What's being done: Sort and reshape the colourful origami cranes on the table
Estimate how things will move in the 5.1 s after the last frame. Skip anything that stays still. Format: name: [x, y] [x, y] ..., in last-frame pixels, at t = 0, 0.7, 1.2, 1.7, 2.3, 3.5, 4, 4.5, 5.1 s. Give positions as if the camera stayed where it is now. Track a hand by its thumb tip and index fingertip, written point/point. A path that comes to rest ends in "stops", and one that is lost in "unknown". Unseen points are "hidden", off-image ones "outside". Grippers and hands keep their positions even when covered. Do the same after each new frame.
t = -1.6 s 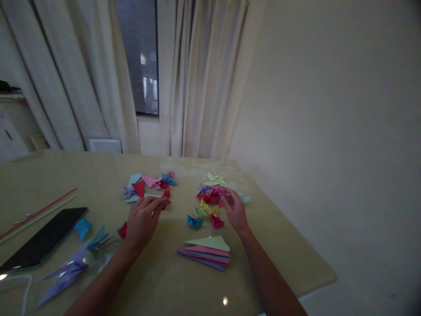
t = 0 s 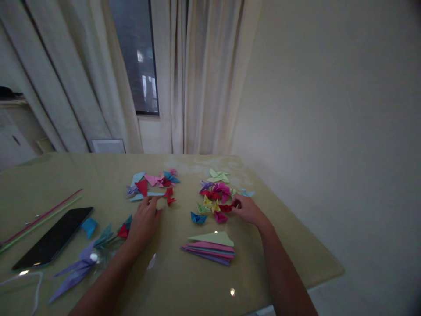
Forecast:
blue paper crane: hidden [195, 228] [199, 216] [201, 212] [191, 179] stops
teal paper crane: [129, 222] [129, 222] [129, 222] [129, 222] [129, 222] [129, 222] [129, 222] [129, 222] [162, 205]
purple paper crane: [77, 269] [77, 269] [77, 269] [77, 269] [77, 269] [77, 269] [77, 269] [107, 243] [132, 220]
left hand: [159, 207]/[161, 198] [195, 229]/[204, 217] [195, 233]/[203, 231] [193, 228]/[204, 222] [169, 209]/[174, 207] unknown
right hand: [231, 208]/[231, 208] [195, 222]/[191, 217] [199, 215]/[199, 216] [201, 210]/[202, 213] [211, 189]/[211, 184] [224, 189]/[221, 191] [224, 189]/[221, 191] [210, 206]/[210, 208] [211, 210]/[212, 214]

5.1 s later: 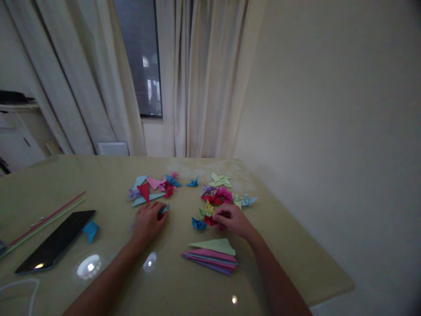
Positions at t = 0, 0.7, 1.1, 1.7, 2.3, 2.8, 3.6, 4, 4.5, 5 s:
red paper crane: [124, 248] [124, 248] [155, 240] [193, 229] [208, 206] [209, 213] [211, 224] stops
teal paper crane: [163, 211] [193, 225] [204, 206] [196, 218] stops
teal paper crane: [104, 244] [104, 244] [104, 244] [104, 244] [155, 211] [184, 221] [208, 196] stops
purple paper crane: [134, 225] [137, 220] [137, 220] [137, 220] [137, 220] [137, 220] [168, 219] [180, 218] [186, 230] [225, 201]
left hand: [165, 210]/[167, 207] [185, 228]/[190, 223] [172, 217]/[172, 210] [185, 227]/[188, 233] [152, 211]/[156, 209] [183, 220]/[182, 220] [154, 212]/[159, 207] [179, 216]/[178, 207] [184, 220]/[183, 210] [123, 214]/[126, 212]
right hand: [212, 217]/[214, 220] [187, 233]/[187, 227] [209, 208]/[207, 210] [190, 228]/[190, 225] [213, 201]/[209, 201] [191, 223]/[190, 219] [212, 202]/[210, 200] [188, 230]/[190, 216] [187, 231]/[187, 227] [227, 194]/[228, 193]

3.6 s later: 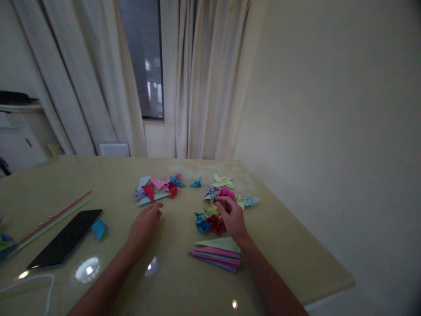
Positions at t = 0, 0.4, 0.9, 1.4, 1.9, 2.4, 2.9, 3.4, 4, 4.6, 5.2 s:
blue paper crane: [196, 183] [196, 183] [196, 183] [196, 183] [196, 183] [196, 183] [196, 183] [196, 183] [199, 184] [176, 193] [191, 223]
purple paper crane: [175, 217] [186, 217] [192, 228] [228, 201] [229, 203] stops
blue paper crane: [99, 229] [99, 229] [99, 229] [99, 225] [157, 214] [156, 209] [196, 226] [212, 208] [211, 212] [211, 216] [211, 216]
left hand: [159, 212]/[163, 207] [185, 214]/[184, 207] [190, 219]/[188, 210] [129, 214]/[131, 212] [154, 218]/[160, 204] [156, 209]/[159, 206] [193, 222]/[198, 223] [182, 219]/[184, 209] [198, 179]/[195, 174] [176, 190]/[173, 192] [195, 219]/[198, 221]
right hand: [217, 202]/[214, 200] [194, 228]/[195, 215] [194, 230]/[193, 226] [231, 194]/[232, 193] [220, 201]/[219, 202] [216, 204]/[215, 204] [200, 220]/[200, 223] [218, 205]/[217, 209] [209, 212]/[208, 214] [212, 208]/[211, 211] [192, 234]/[194, 221]

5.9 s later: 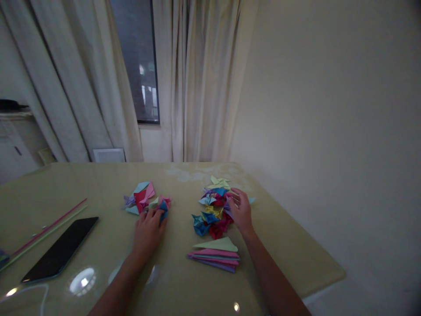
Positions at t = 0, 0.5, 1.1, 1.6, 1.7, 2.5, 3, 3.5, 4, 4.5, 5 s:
blue paper crane: [163, 209] [170, 207] [194, 226] [218, 190] stops
red paper crane: [170, 195] [170, 195] [170, 195] [164, 212] [162, 217] [195, 228] [209, 207] [202, 227] [202, 227] [195, 242] [191, 230]
pink paper plane: [167, 204] [167, 204] [167, 204] [167, 204] [167, 204] [167, 204] [175, 213] [178, 209] [195, 210] [217, 207] [216, 243]
left hand: [162, 217]/[162, 211] [165, 212]/[167, 212] [190, 225]/[193, 224] [165, 218]/[165, 211] [165, 220]/[166, 220] [193, 226]/[195, 227] [175, 222]/[175, 220] [168, 221]/[174, 216] [182, 219]/[186, 213] [196, 244]/[192, 243] [191, 228]/[189, 231]
right hand: [229, 196]/[230, 189] [215, 206]/[211, 203] [196, 226]/[190, 220] [223, 199]/[224, 187] [223, 199]/[222, 191] [192, 232]/[192, 227] [214, 203]/[213, 205] [212, 206]/[211, 209] [204, 214]/[204, 210] [223, 211]/[226, 213] [229, 242]/[236, 261]

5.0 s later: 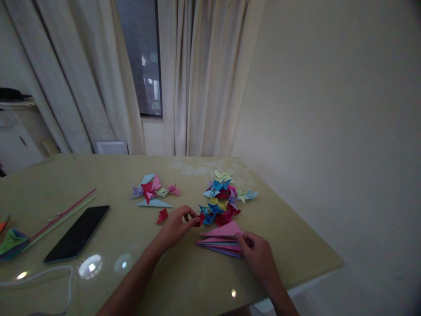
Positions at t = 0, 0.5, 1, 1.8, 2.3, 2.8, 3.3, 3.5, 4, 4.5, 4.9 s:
red paper crane: [199, 219] [198, 215] [213, 204] hidden hidden [212, 203] [212, 203] [212, 203] [212, 203] hidden hidden
red paper crane: [162, 216] [162, 216] [172, 212] [198, 218] [205, 210] [228, 193] [228, 193] [228, 193] hidden hidden hidden
light green paper crane: [162, 192] [162, 192] [162, 192] [162, 192] [162, 192] [169, 194] [207, 203] [208, 205] [224, 194] [224, 197] [225, 201]
pink paper crane: [174, 190] [174, 190] [174, 190] [174, 190] [174, 190] [174, 190] [174, 190] [174, 190] [184, 192] [213, 209] [227, 191]
pink paper crane: [155, 185] [155, 185] [155, 185] [155, 185] [155, 185] [155, 185] [155, 185] [155, 185] [155, 185] [155, 185] [180, 191]
left hand: [199, 218]/[197, 220] [197, 210]/[197, 215] [173, 208]/[174, 209] [196, 217]/[196, 219] [187, 207]/[189, 206] [165, 197]/[165, 192] [198, 207]/[201, 208] [195, 206]/[197, 204] [179, 194]/[181, 192] [205, 211]/[211, 207] [160, 196]/[160, 194]
right hand: [235, 231]/[242, 248] [202, 212]/[202, 215] [220, 194]/[219, 200] [209, 205]/[208, 206] [208, 209]/[206, 209] [234, 188]/[232, 188] [210, 207]/[210, 198] [214, 202]/[213, 204] [229, 190]/[228, 193] [215, 205]/[213, 206] [230, 188]/[229, 191]

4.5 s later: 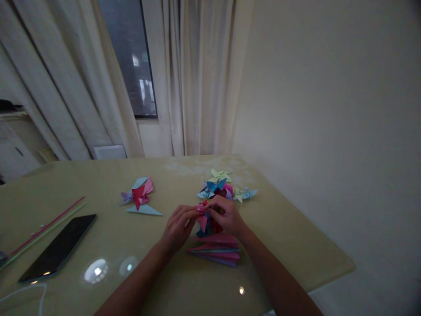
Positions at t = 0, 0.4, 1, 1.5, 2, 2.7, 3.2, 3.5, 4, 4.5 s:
pink paper crane: [203, 214] [220, 192] [213, 200] [207, 207] [207, 207] hidden hidden hidden hidden hidden
pink paper crane: [144, 196] [168, 200] [207, 206] [229, 188] stops
light blue paper plane: [145, 210] [145, 210] [145, 210] [145, 210] [149, 208] [171, 195] [177, 201] [202, 215] [212, 202] [205, 217]
red paper plane: [137, 195] [137, 195] [137, 195] [137, 195] [142, 196] [158, 203] [173, 209] [159, 207] [176, 203] [174, 190]
left hand: [196, 216]/[202, 212] [151, 200]/[152, 198] [194, 214]/[201, 211] [171, 203]/[172, 196] [159, 205]/[159, 207] [167, 198]/[169, 196] [169, 192]/[169, 193] [189, 199]/[187, 198] [171, 207]/[168, 206] [171, 198]/[173, 202]
right hand: [205, 209]/[204, 210] [223, 189]/[223, 192] [208, 205]/[206, 200] [232, 185]/[232, 184] [214, 203]/[216, 197] [238, 183]/[235, 182] [202, 212]/[202, 198] [209, 211]/[200, 206] [217, 196]/[220, 201] [209, 208]/[212, 202]

